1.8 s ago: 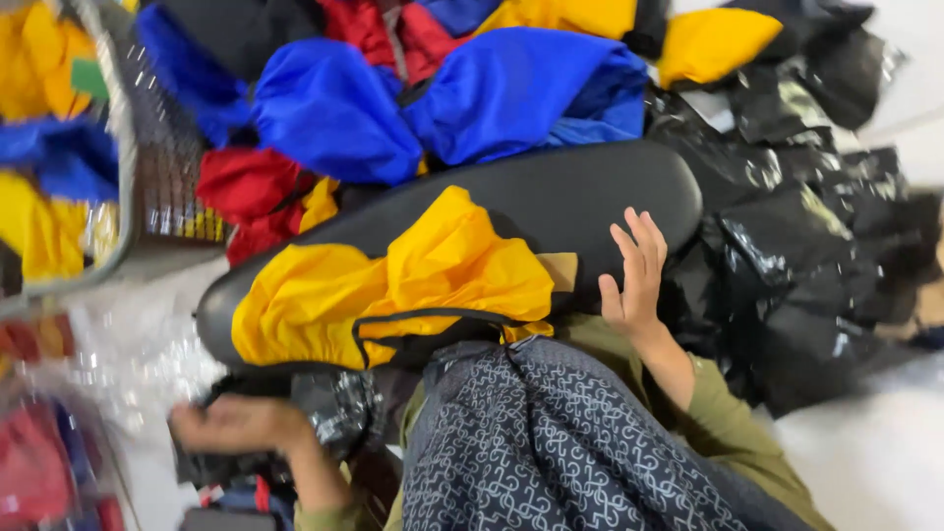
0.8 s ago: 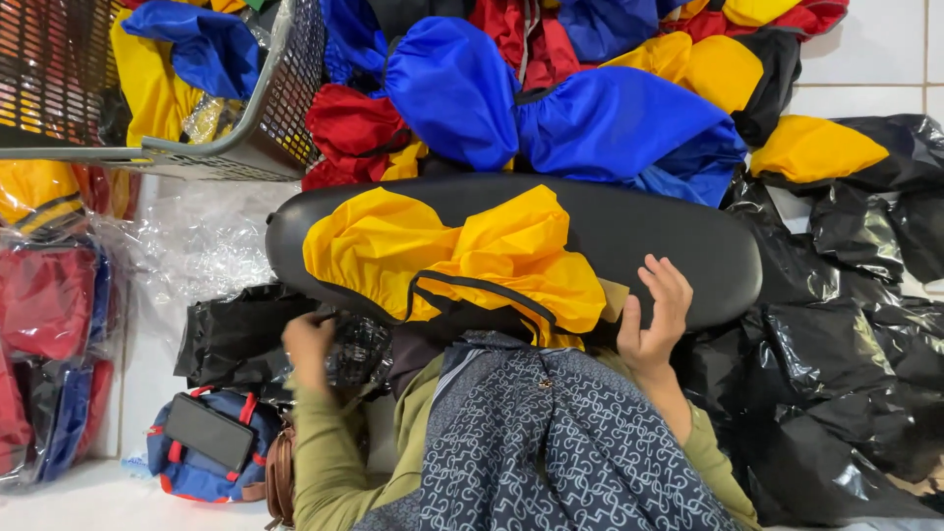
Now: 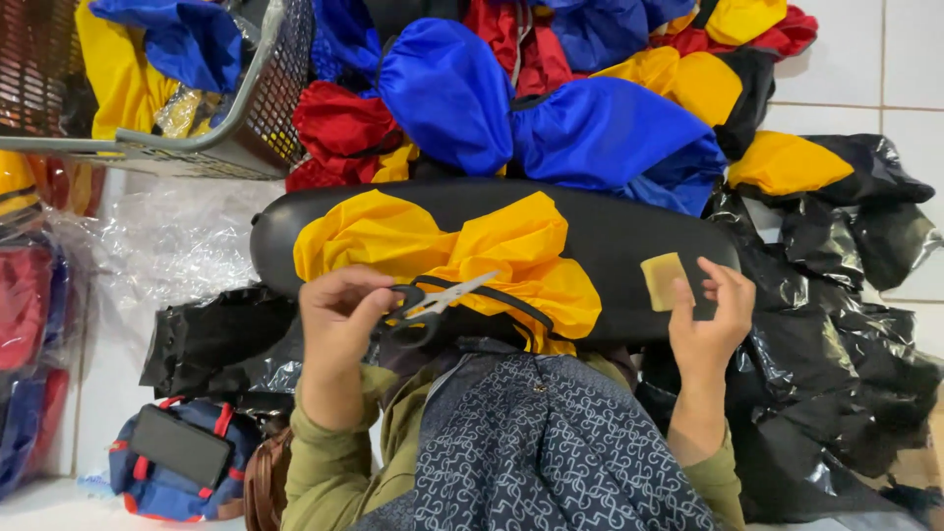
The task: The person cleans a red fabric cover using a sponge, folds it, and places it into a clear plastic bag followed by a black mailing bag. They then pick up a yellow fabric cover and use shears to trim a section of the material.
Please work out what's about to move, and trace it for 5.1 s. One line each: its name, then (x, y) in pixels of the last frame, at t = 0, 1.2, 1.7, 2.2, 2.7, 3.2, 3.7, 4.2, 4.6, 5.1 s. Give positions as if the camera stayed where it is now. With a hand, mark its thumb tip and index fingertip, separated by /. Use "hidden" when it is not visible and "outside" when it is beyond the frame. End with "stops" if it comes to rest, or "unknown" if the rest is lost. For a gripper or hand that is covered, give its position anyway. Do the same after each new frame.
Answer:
yellow fabric cover with black straps: (450, 261) (500, 212) (501, 213) (499, 208) stops
black-handled scissors: (428, 305) (574, 203) (574, 198) (585, 198) (530, 224) (521, 223) (527, 218) (555, 231) (560, 228) (591, 221)
left hand: (396, 288)/(390, 273) (511, 215)/(514, 190) (515, 223)/(521, 188) (512, 211)/(515, 187) (486, 192)/(498, 185) (481, 192)/(496, 185) (480, 191)/(493, 181) (511, 211)/(520, 197) (522, 219)/(531, 208) (511, 194)/(521, 205)
right hand: (680, 278)/(704, 261) (563, 218)/(574, 163) (558, 205)/(568, 173) (567, 202)/(577, 175) (525, 232)/(524, 206) (521, 228)/(528, 203) (525, 230)/(532, 200) (526, 207)/(549, 197) (539, 203)/(559, 198) (560, 199)/(586, 197)

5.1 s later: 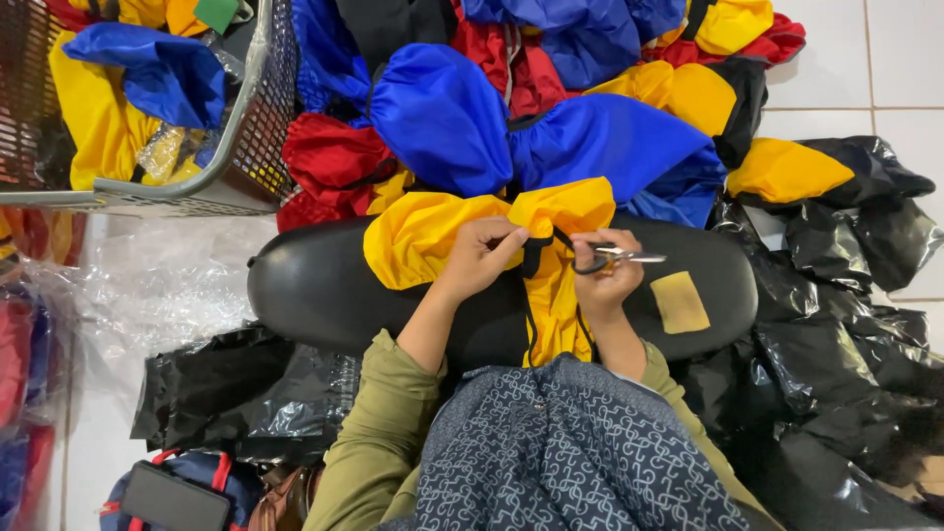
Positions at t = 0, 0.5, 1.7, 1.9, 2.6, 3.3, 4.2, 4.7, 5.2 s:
yellow fabric cover with black straps: (512, 236) (513, 235) (529, 223) stops
black-handled scissors: (609, 257) (570, 268) (571, 289) (560, 290) (571, 287) (588, 256) (574, 263) (566, 267) (547, 256)
left hand: (522, 231)/(533, 242) (519, 211)/(531, 244) (529, 236)/(533, 220) (534, 243)/(531, 203) (531, 245)/(538, 215) (537, 246)/(537, 234) (527, 228)/(532, 217) (526, 228)/(534, 222) (525, 232)/(536, 224)
right hand: (575, 235)/(601, 232) (542, 246)/(557, 234) (547, 258)/(554, 260) (543, 264)/(544, 263) (541, 262)/(551, 253) (552, 257)/(570, 233) (532, 260)/(555, 224) (542, 264)/(576, 245) (531, 259)/(558, 249)

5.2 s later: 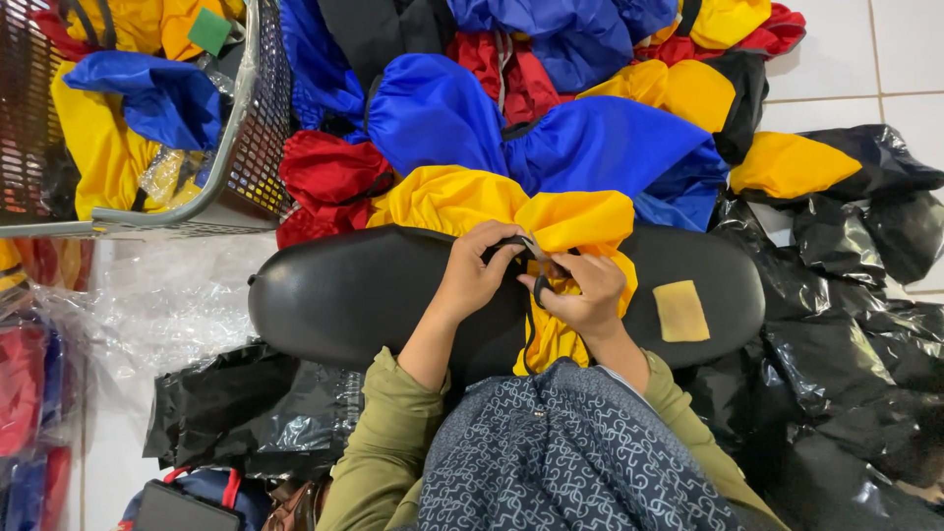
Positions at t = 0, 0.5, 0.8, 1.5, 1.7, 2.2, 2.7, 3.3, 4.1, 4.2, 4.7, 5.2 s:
black-handled scissors: (541, 265) (542, 265) (559, 265) (561, 272) (568, 272) (571, 275) (574, 279) (587, 268) (587, 268) (585, 274) (586, 278) (588, 285)
left hand: (518, 243)/(528, 234) (518, 243)/(528, 235) (522, 239)/(529, 228) (511, 230)/(521, 214) (504, 231)/(518, 216) (516, 238)/(533, 222) (530, 257)/(537, 235) (539, 259)/(543, 253) (539, 266)/(540, 263) (537, 263)/(537, 263) (533, 239)/(521, 278) (507, 244)/(495, 269)
right hand: (526, 269)/(553, 257) (531, 266)/(552, 258) (534, 263)/(558, 252) (537, 266)/(566, 249) (545, 258)/(574, 246) (544, 262)/(572, 248) (551, 264)/(578, 250) (560, 255)/(586, 243) (557, 258)/(588, 240) (551, 265)/(587, 244) (555, 265)/(577, 255) (561, 268)/(574, 261)

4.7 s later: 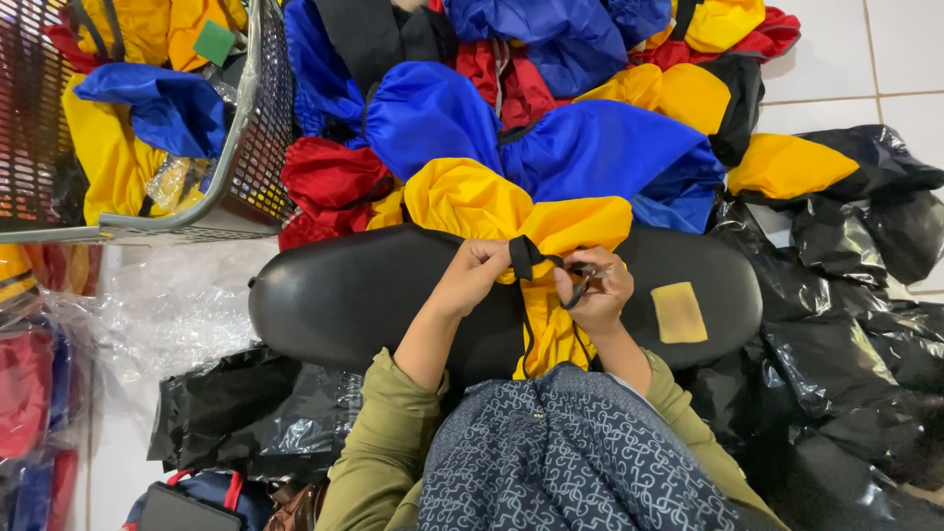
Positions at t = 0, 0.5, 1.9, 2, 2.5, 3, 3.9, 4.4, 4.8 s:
yellow fabric cover with black straps: (527, 232) (526, 234) (525, 235) (526, 234) (524, 269) (476, 267) (450, 268) stops
black-handled scissors: (583, 279) (585, 286) (595, 267) (589, 270) (612, 283) (568, 352) (552, 328) (556, 324) (555, 320)
left hand: (529, 240)/(516, 278) (505, 246)/(493, 271) (536, 272)/(550, 258) (537, 266)/(546, 269) (546, 322)/(559, 315) (542, 326)/(535, 312) (528, 321)/(519, 311) (524, 311)/(519, 305) (526, 309)/(519, 302)
right hand: (552, 266)/(573, 256) (558, 270)/(571, 263) (568, 251)/(585, 245) (563, 256)/(578, 249) (555, 279)/(583, 256) (541, 347)/(561, 326) (538, 328)/(552, 320) (555, 321)/(559, 308) (563, 314)/(554, 303)

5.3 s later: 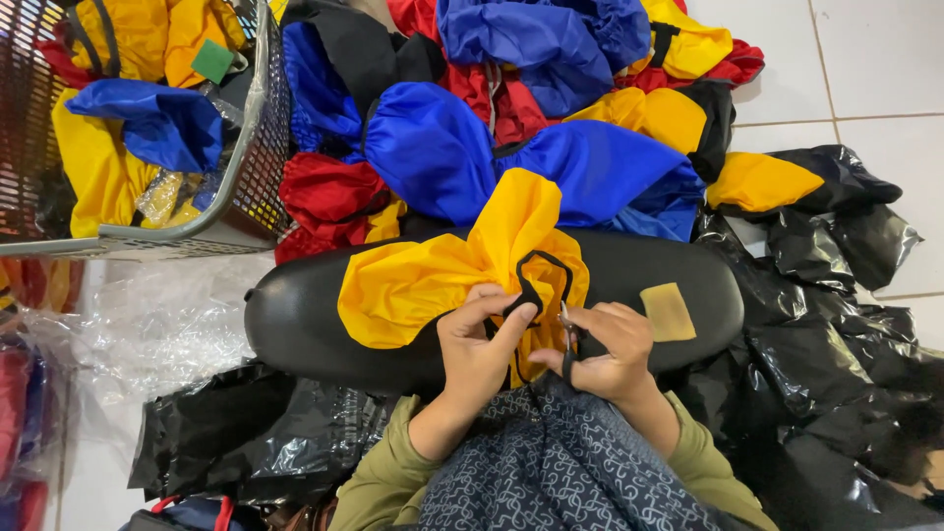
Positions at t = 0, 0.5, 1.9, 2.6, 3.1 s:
black-handled scissors: (568, 338) (559, 327) (557, 316) (561, 315) (578, 325)
right hand: (532, 345)/(559, 319) (535, 327)/(557, 317) (579, 331)/(559, 308) (584, 328)/(563, 304) (540, 338)/(574, 315)

